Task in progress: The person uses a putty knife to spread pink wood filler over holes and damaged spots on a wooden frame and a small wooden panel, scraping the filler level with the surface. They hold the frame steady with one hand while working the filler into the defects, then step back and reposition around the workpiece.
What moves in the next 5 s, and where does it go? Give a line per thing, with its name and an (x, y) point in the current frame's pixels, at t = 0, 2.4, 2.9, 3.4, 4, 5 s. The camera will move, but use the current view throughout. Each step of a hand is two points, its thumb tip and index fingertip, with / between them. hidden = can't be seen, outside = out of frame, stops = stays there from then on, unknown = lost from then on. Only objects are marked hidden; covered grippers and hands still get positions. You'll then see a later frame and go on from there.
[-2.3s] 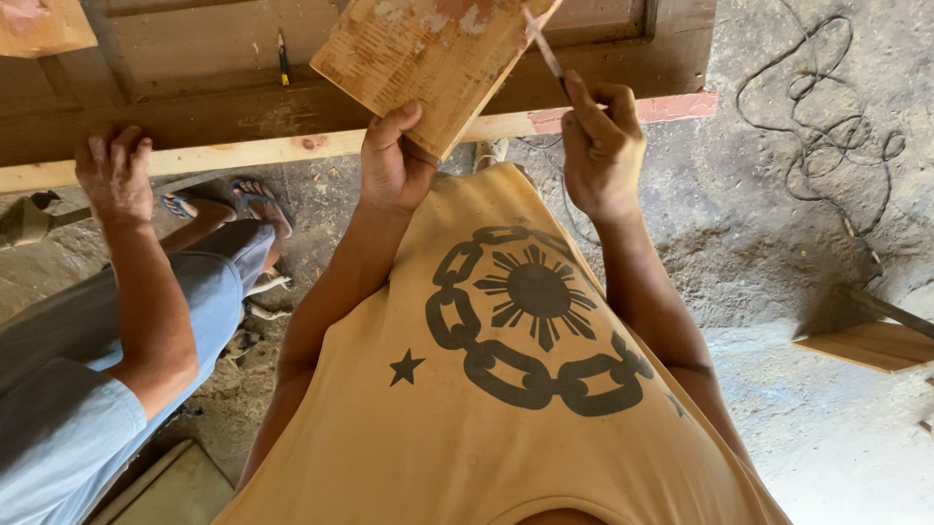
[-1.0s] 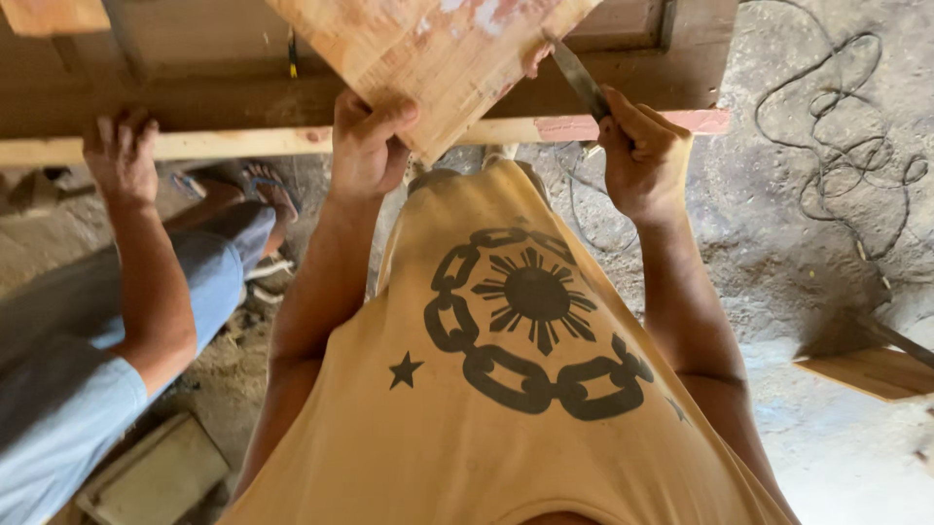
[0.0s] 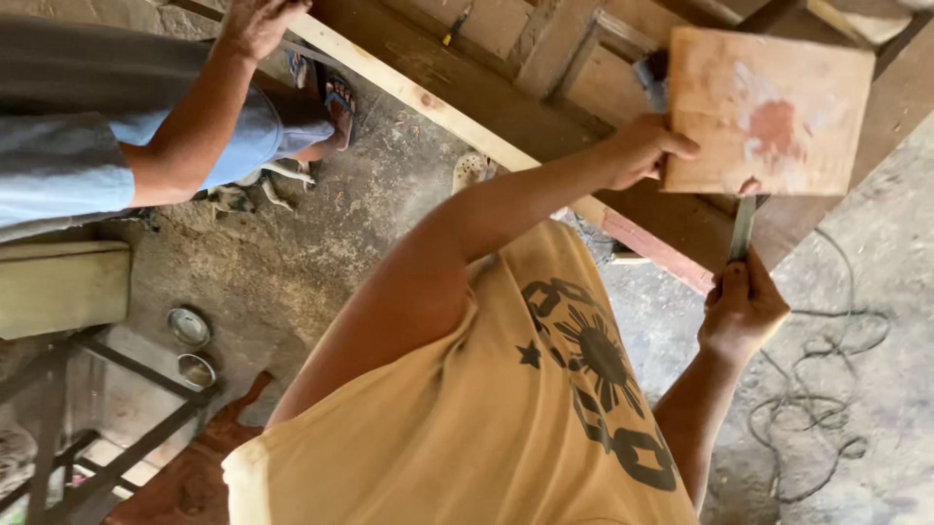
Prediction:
small wooden board with pink filler: (766, 112) (607, 7) (607, 7) (607, 7) hidden hidden
narrow metal putty knife: (743, 229) hidden hidden hidden (593, 250) (596, 261)

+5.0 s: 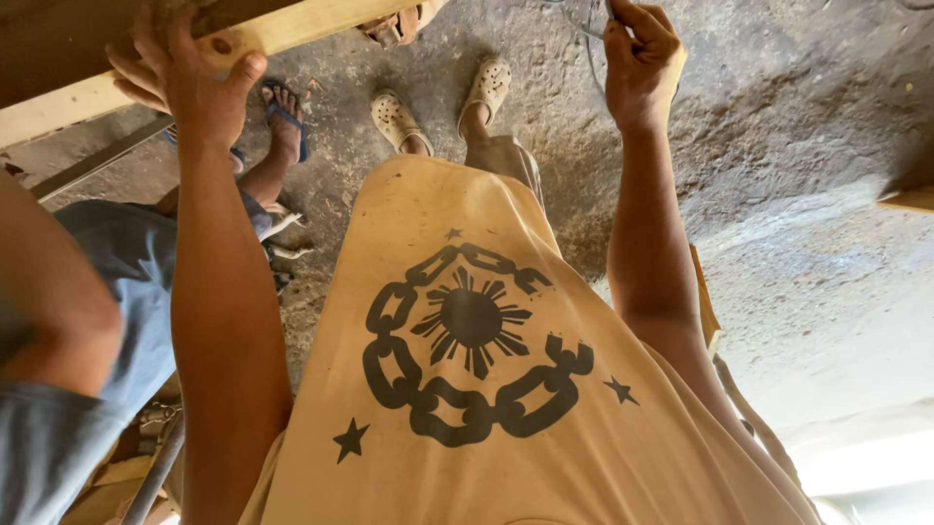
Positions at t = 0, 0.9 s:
right hand: (619, 27)/(613, 1) (563, 38)/(556, 14)

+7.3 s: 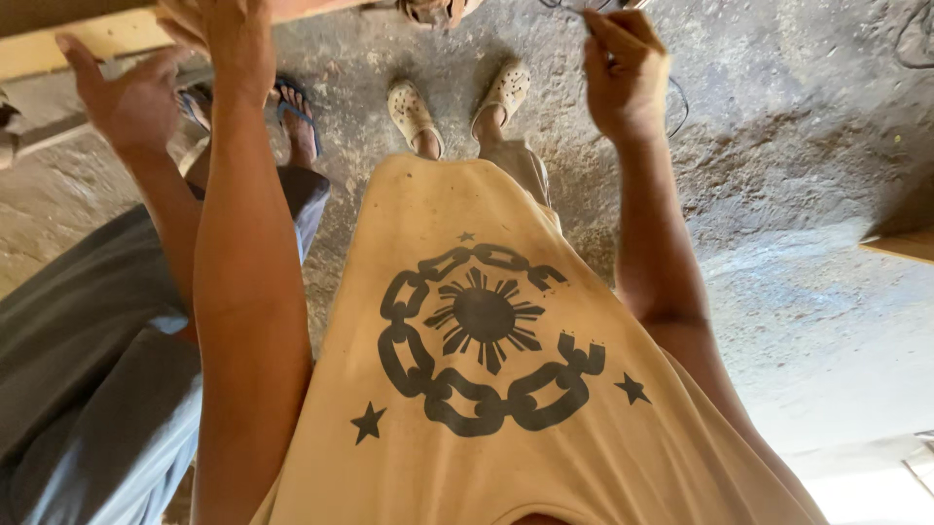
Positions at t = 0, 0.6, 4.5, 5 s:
right hand: (600, 32)/(590, 15) (634, 18)/(623, 3) (541, 42)/(534, 20) (536, 56)/(526, 38)

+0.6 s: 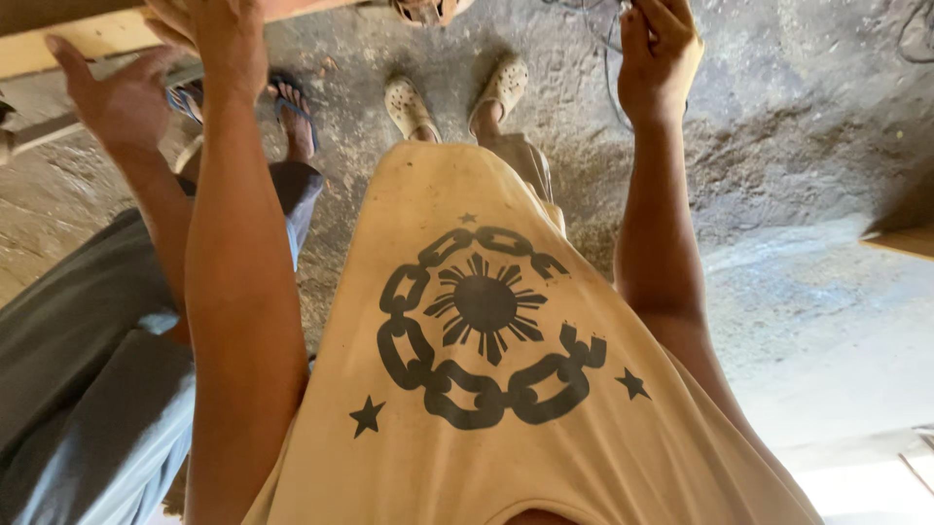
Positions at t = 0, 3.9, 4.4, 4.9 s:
narrow metal putty knife: hidden hidden (494, 17) outside
right hand: (626, 12)/outside (532, 37)/(525, 15) (528, 51)/(518, 33) outside

